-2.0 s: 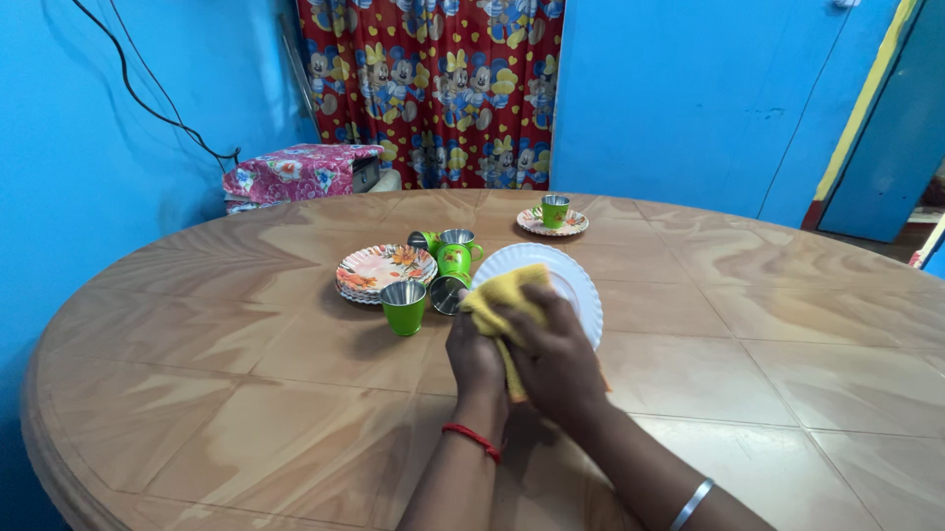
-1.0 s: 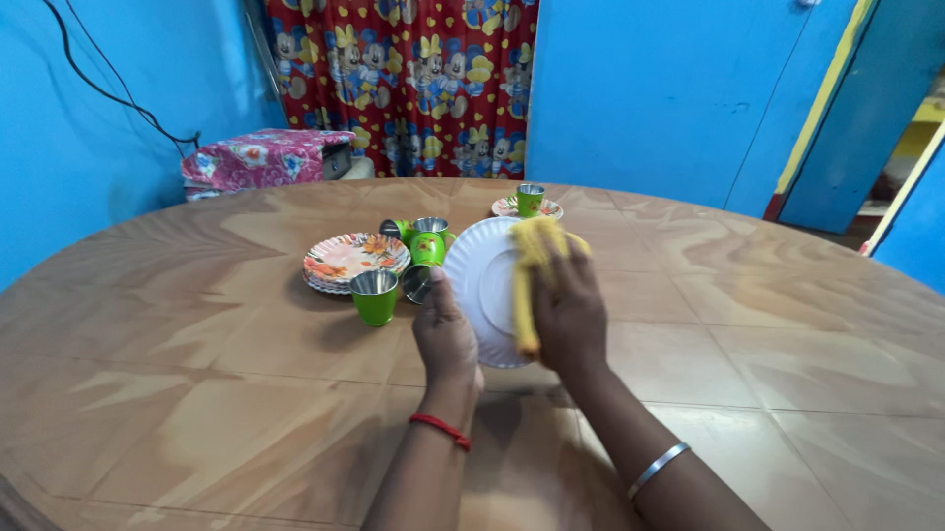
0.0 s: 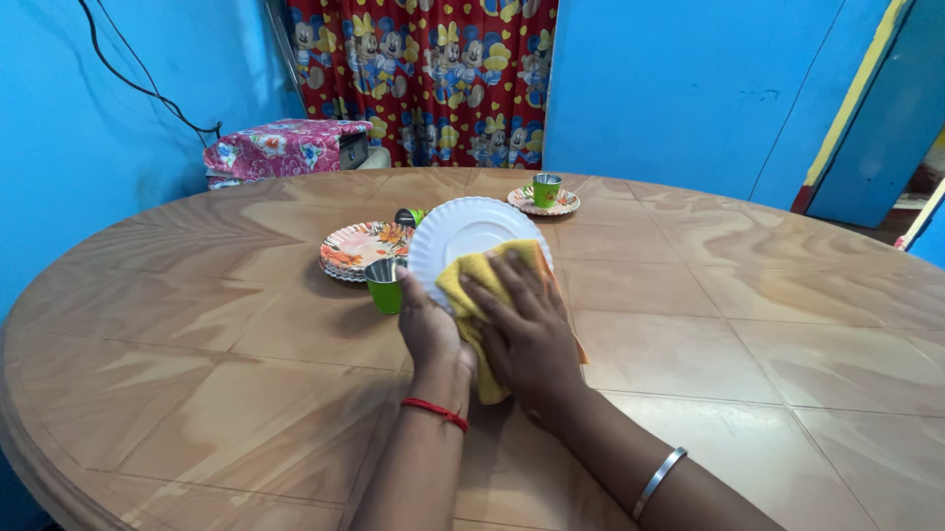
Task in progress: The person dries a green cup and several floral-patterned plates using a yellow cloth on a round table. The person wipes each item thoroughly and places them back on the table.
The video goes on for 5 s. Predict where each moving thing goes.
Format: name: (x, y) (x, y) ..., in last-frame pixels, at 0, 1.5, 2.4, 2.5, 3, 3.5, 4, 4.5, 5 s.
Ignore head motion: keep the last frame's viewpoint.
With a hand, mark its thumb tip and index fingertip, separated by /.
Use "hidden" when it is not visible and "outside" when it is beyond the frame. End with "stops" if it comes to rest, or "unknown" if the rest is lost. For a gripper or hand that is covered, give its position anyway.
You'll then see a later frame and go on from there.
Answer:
floral plate with white underside: (480, 265) (546, 282) (530, 296) (542, 299) (542, 287) (524, 281) (503, 276) (527, 291) (567, 265)
yellow cloth: (499, 302) (606, 305) (589, 302) (582, 285) (571, 276) (582, 281) (649, 345) stops
left hand: (391, 266)/(432, 254) (485, 263)/(499, 300) (490, 287)/(495, 267) (499, 281)/(514, 269) (483, 267)/(502, 251) (466, 265)/(490, 255) (432, 275)/(454, 269) (454, 289)/(485, 291) (514, 258)/(530, 256)
right hand: (484, 320)/(472, 277) (624, 243)/(601, 244) (589, 247)/(594, 248) (587, 246)/(594, 233) (546, 277)/(532, 230) (562, 277)/(542, 240) (624, 306)/(627, 289) (590, 278)/(575, 283) (625, 255)/(611, 263)

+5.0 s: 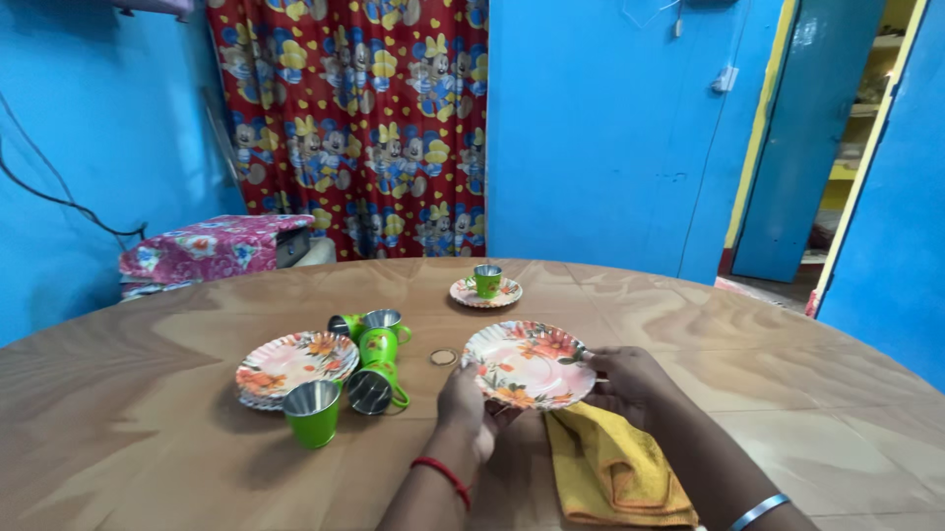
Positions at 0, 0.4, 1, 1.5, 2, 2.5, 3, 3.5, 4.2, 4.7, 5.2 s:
floral plate with white underside: (529, 364) (577, 319) (591, 307) (619, 323) (633, 322) (626, 320) (627, 327) (624, 348) stops
green steel-lined cup: (375, 388) (375, 388) (375, 388) (375, 388) (375, 388) (375, 388) (375, 388) (375, 388) (375, 388) (377, 394) (431, 387)
left hand: (471, 363)/(489, 357) (529, 329)/(523, 316) (553, 318)/(548, 315) (529, 318)/(495, 299) (538, 315)/(498, 298) (541, 315)/(503, 289) (549, 340)/(514, 311) (528, 409)/(495, 373) (424, 424)/(412, 402) (421, 412)/(405, 374) (426, 392)/(422, 375)
right hand: (589, 353)/(575, 361) (625, 326)/(614, 333) (636, 325)/(626, 333) (668, 339)/(661, 348) (681, 338)/(679, 344) (674, 333)/(670, 341) (682, 342)/(677, 352) (669, 382)/(675, 383) (531, 468)/(545, 428) (535, 464)/(551, 428) (532, 453)/(546, 419)

